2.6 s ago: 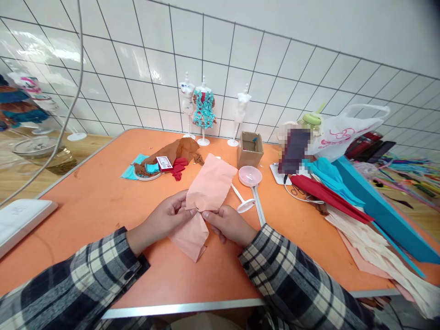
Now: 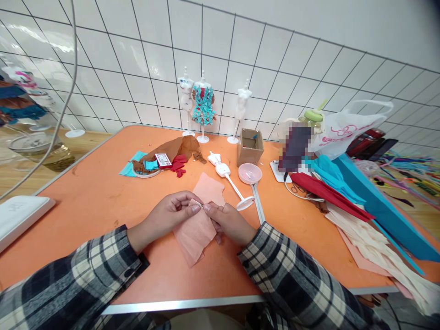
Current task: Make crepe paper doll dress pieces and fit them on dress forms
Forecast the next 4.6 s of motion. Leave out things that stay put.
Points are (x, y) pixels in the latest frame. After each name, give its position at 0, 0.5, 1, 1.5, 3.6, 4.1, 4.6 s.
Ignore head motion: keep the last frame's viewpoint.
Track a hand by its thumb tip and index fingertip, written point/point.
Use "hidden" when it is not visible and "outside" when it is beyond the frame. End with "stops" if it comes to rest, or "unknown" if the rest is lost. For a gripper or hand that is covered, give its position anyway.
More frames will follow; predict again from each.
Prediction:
pink crepe paper piece, creased: (194, 238) (194, 240) (191, 244) (190, 246) (150, 178) (147, 180) (147, 180)
pink crepe paper piece, flat rectangle: (210, 191) (208, 197) (203, 200) (203, 200) (208, 197) stops
small black thread snips: (202, 206) (200, 210) (201, 217) (199, 217) (203, 221) stops
left hand: (201, 207)/(201, 207) (204, 214)/(201, 215) (204, 222)/(198, 223) (202, 223)/(198, 224) (142, 179)/(151, 174) (182, 162)/(182, 163) (170, 164)/(174, 160)
right hand: (202, 207)/(206, 219) (202, 208)/(208, 225) (198, 215)/(208, 230) (197, 217)/(210, 230) (207, 225)/(207, 225) (200, 226)/(199, 203) (201, 226)/(198, 207)

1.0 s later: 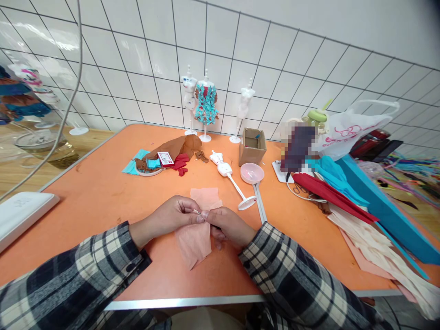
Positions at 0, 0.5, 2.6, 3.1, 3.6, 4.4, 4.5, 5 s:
pink crepe paper piece, creased: (194, 242) (192, 244) (153, 176) (149, 178) stops
small black thread snips: (203, 215) (201, 216) (205, 219) (203, 219) (203, 220) (203, 221) (202, 222) (225, 198)
red crepe paper sheet: (180, 162) (180, 162) (180, 162) (180, 162) (178, 163) (174, 149) (165, 137) (196, 181)
left hand: (205, 221)/(200, 222) (204, 221)/(200, 223) (145, 177)/(153, 172) (184, 161)/(184, 161) (172, 163)/(176, 159) (171, 150)/(170, 149) (158, 137)/(159, 137) (178, 190)/(194, 196)
right hand: (200, 214)/(209, 228) (199, 215)/(212, 229) (208, 224)/(208, 224) (202, 225)/(200, 202) (202, 225)/(199, 206) (201, 227)/(199, 212) (200, 230)/(199, 213) (217, 197)/(210, 201)

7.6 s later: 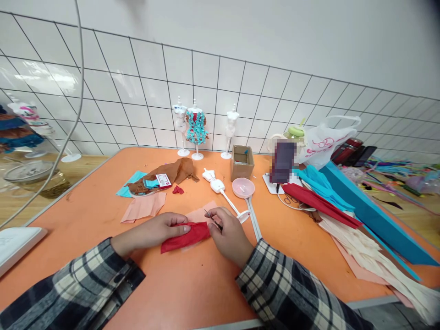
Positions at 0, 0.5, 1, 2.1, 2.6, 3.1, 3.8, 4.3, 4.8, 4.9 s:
pink crepe paper piece, flat rectangle: (201, 213) (192, 213) stops
small black thread snips: (214, 220) (212, 227) (211, 227) (214, 220) (213, 221) (201, 236) (214, 219) (216, 218) stops
red crepe paper sheet: (187, 237) (179, 211) (190, 233) (186, 248) (157, 254) (156, 261) (178, 249) stops
left hand: (194, 226)/(186, 236) (182, 209)/(174, 215) (203, 233)/(201, 226) (154, 242)/(167, 235) (164, 220)/(166, 217) (164, 224)/(162, 224) (171, 228)/(175, 224) (167, 233)/(172, 223) (166, 231)/(160, 232) (164, 232)/(159, 232)
right hand: (211, 227)/(205, 220) (209, 231)/(205, 229) (200, 232)/(200, 232) (217, 226)/(210, 213) (210, 226)/(208, 220) (198, 245)/(201, 243) (220, 225)/(217, 225) (217, 223)/(218, 225) stops

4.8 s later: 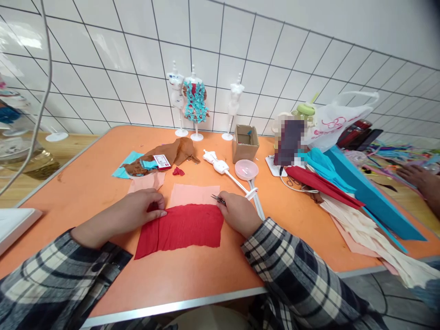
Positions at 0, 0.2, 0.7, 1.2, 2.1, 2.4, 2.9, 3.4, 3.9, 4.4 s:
small black thread snips: (219, 199) (220, 199) (222, 199) (224, 202) (209, 222) (208, 217) (204, 213) (202, 215) stops
red crepe paper sheet: (181, 228) (181, 228) (180, 228) (180, 218) (180, 203) (180, 206) (181, 210) (183, 210) (184, 212) (182, 214)
left hand: (167, 211)/(161, 212) (165, 212)/(160, 212) (166, 213)/(161, 212) (168, 199)/(167, 201) (183, 197)/(184, 191) (180, 197)/(181, 191) (184, 200)/(184, 195) (187, 202)/(187, 193) (191, 217)/(190, 202) (189, 215)/(189, 196)
right hand: (219, 203)/(220, 203) (221, 202)/(221, 203) (219, 202)/(219, 202) (210, 203)/(211, 202) (205, 208)/(196, 231) (209, 205)/(205, 230) (208, 208)/(206, 229) (205, 210)/(206, 231) stops

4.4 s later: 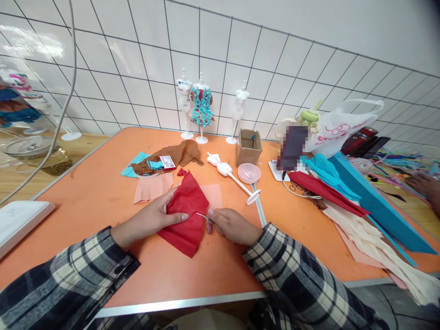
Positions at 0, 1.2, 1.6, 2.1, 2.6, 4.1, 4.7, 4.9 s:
red crepe paper sheet: (186, 214) (185, 212) (184, 211) (187, 213) (189, 214) (195, 212) (190, 211) (187, 202)
left hand: (192, 214)/(193, 197) (191, 214)/(193, 191) (191, 213)/(191, 190) (193, 216)/(193, 190) (196, 219)/(195, 193) (197, 213)/(200, 204) (193, 202)/(194, 194) (191, 199)/(192, 190)
right hand: (208, 209)/(209, 234) (207, 210)/(210, 233) (208, 210)/(211, 233) (207, 211)/(209, 234) (204, 213)/(210, 235) (206, 207)/(218, 229) (208, 210)/(213, 222) (213, 203)/(210, 218)

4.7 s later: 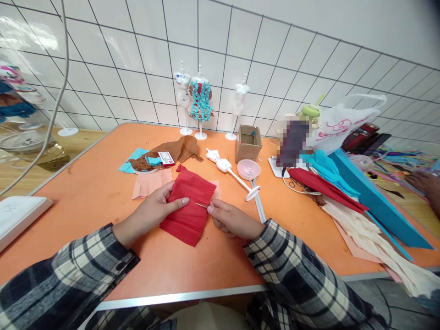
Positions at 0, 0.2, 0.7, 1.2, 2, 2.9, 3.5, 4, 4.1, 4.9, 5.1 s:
red crepe paper sheet: (188, 206) (186, 198) (192, 208) (191, 207) (192, 206) (191, 214) (191, 214) (194, 212) stops
left hand: (192, 198)/(193, 189) (190, 194)/(190, 186) (195, 205)/(197, 187) (195, 204)/(194, 193) (194, 202)/(197, 191) (196, 206)/(197, 196) (199, 207)/(199, 192) (194, 197)/(197, 200) stops
right hand: (207, 206)/(211, 218) (212, 199)/(209, 213) (208, 202)/(210, 225) (207, 204)/(214, 220) (209, 203)/(213, 213) (206, 205)/(210, 214) (203, 205)/(206, 212) (207, 201)/(208, 210) stops

